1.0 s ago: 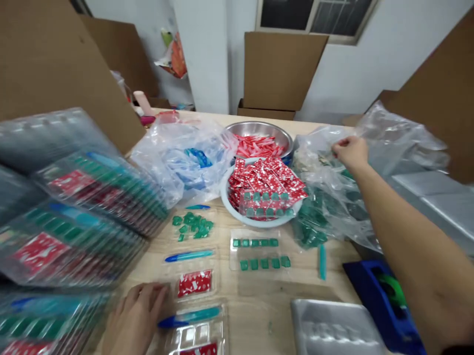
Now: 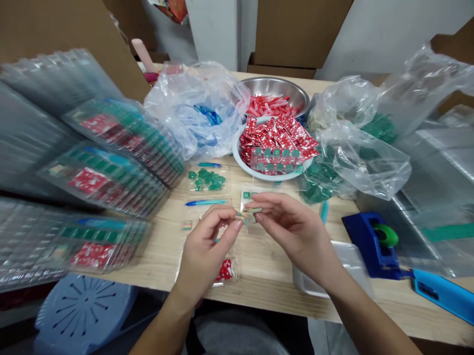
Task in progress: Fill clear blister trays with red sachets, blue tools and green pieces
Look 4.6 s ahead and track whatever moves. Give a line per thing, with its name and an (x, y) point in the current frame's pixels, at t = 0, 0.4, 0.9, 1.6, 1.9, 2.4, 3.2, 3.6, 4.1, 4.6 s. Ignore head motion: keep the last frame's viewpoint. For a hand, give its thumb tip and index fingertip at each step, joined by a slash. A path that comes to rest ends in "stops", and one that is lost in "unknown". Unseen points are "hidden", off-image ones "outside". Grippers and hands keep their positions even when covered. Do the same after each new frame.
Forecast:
small beige square piece: (247, 214) (242, 218) (213, 217) (177, 224) hidden hidden (182, 225) stops
clear strip of green pieces: (267, 209) (267, 209) (267, 209) (267, 209) (267, 209) (267, 209) (269, 212) (269, 214) (262, 227) (198, 251)
left hand: (238, 219)/(239, 219) (235, 224)/(236, 218) (211, 224)/(213, 201) (172, 220)/(170, 215) (183, 222)/(185, 222) (180, 223)/(182, 224) (266, 236)/(266, 237) (267, 239)/(269, 238) (244, 256)/(249, 256) (187, 291)/(172, 271)
right hand: (255, 217)/(248, 201) (256, 220)/(242, 214) (226, 226)/(211, 209) (229, 223)/(226, 213) (225, 228)/(221, 221) (227, 232)/(221, 226) (298, 221)/(294, 223) (297, 218)/(294, 218) (283, 241)/(278, 231) (228, 258)/(230, 250)

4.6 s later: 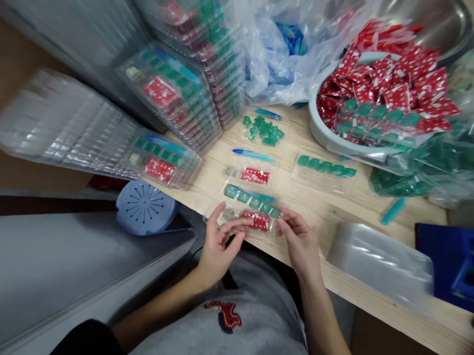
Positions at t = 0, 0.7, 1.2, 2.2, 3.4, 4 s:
filled clear blister tray: (250, 169) (250, 169) (250, 169) (250, 169) (250, 167) (251, 212)
clear strip of green pieces: (326, 167) (326, 167) (320, 169) (331, 184) (251, 160) (252, 207)
left hand: (239, 231)/(227, 210) (221, 216)/(221, 206) (263, 211)/(268, 207) (327, 206)/(328, 209) (226, 165)/(227, 160) (219, 211)/(223, 208)
right hand: (278, 219)/(277, 212) (289, 210)/(291, 198) (353, 187)/(348, 191) (359, 206)/(362, 214) (267, 171)/(270, 175) (275, 220)/(277, 212)

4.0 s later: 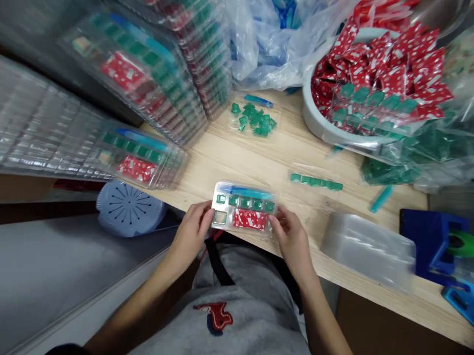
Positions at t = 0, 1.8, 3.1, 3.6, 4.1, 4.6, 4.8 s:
filled clear blister tray: (244, 207) (108, 25) (100, 23) stops
clear strip of green pieces: (245, 202) (119, 12) (111, 8) stops
clear blister tray: hidden hidden hidden outside hidden (212, 140) (245, 150)
left hand: (211, 210)/(215, 205) outside outside outside unknown
right hand: (270, 215)/(271, 206) (258, 204)/(255, 185) (280, 225)/(275, 209) (275, 229)/(266, 216) (265, 225)/(257, 213) (295, 219)/(283, 183) (300, 201)/(297, 181)

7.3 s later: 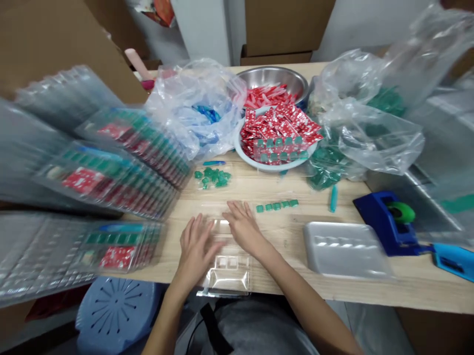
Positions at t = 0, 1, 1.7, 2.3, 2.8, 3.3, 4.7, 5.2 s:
clear blister tray: (226, 273) (226, 273) (226, 273) (226, 273) (226, 273) (228, 257) (225, 262) (225, 262)
clear blister tray: (221, 225) (225, 215) (225, 215) (225, 215) (225, 215) (225, 211) (223, 214) (223, 214)
red patterned sachet: hidden hidden (246, 97) (201, 215) (225, 214) (229, 215) stops
red patterned sachet: hidden hidden (260, 119) (249, 250) (233, 263) stops
blue pen cap: (214, 164) (214, 164) (214, 164) (214, 164) (214, 164) (214, 164) hidden (200, 158)
right hand: (231, 224)/(221, 216) (356, 183)/(343, 177) (321, 182)/(317, 164) (253, 248)/(249, 247) (243, 261)/(237, 257) (250, 258)/(243, 254) (266, 249)/(257, 250) (255, 229)/(246, 224)

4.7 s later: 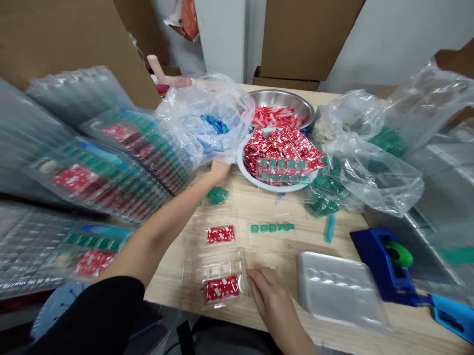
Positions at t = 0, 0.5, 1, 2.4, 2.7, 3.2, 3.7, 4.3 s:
blue pen cap: hidden (200, 169) (215, 202) (178, 226) (194, 229) (193, 284) (208, 283) (208, 293)
teal and blue pen tool: hidden (215, 176) (251, 215) (220, 224) (242, 247) (246, 269) (251, 303) (239, 312)
teal and blue pen tool: hidden (228, 181) (286, 234) (250, 233) (283, 267) (297, 306) outside outside
right hand: (253, 277)/(244, 275) (245, 254)/(236, 246) (276, 227)/(265, 215) (231, 236)/(231, 230) (255, 263)/(254, 250) unknown

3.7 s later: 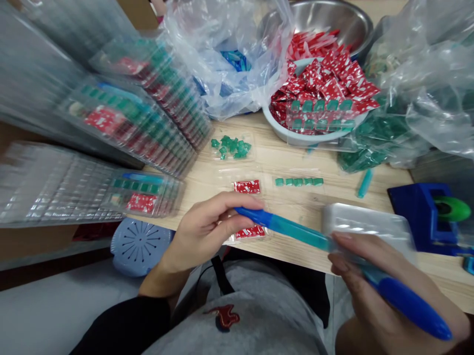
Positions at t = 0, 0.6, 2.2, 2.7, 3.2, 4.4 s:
blue pen cap: (253, 215) (252, 225) (249, 235) (251, 227) (250, 233) (261, 258)
teal and blue pen tool: (300, 233) (287, 239) hidden hidden (326, 266) (283, 262)
teal and blue pen tool: (400, 298) (353, 309) hidden hidden (402, 318) (322, 311)
left hand: (254, 219)/(264, 203) (250, 223)/(267, 213) (233, 223)/(247, 214) (233, 225)/(248, 212) (236, 234)/(249, 218) (269, 277)/(293, 256)
right hand: (328, 255)/(334, 235) (299, 256)/(291, 231) unknown

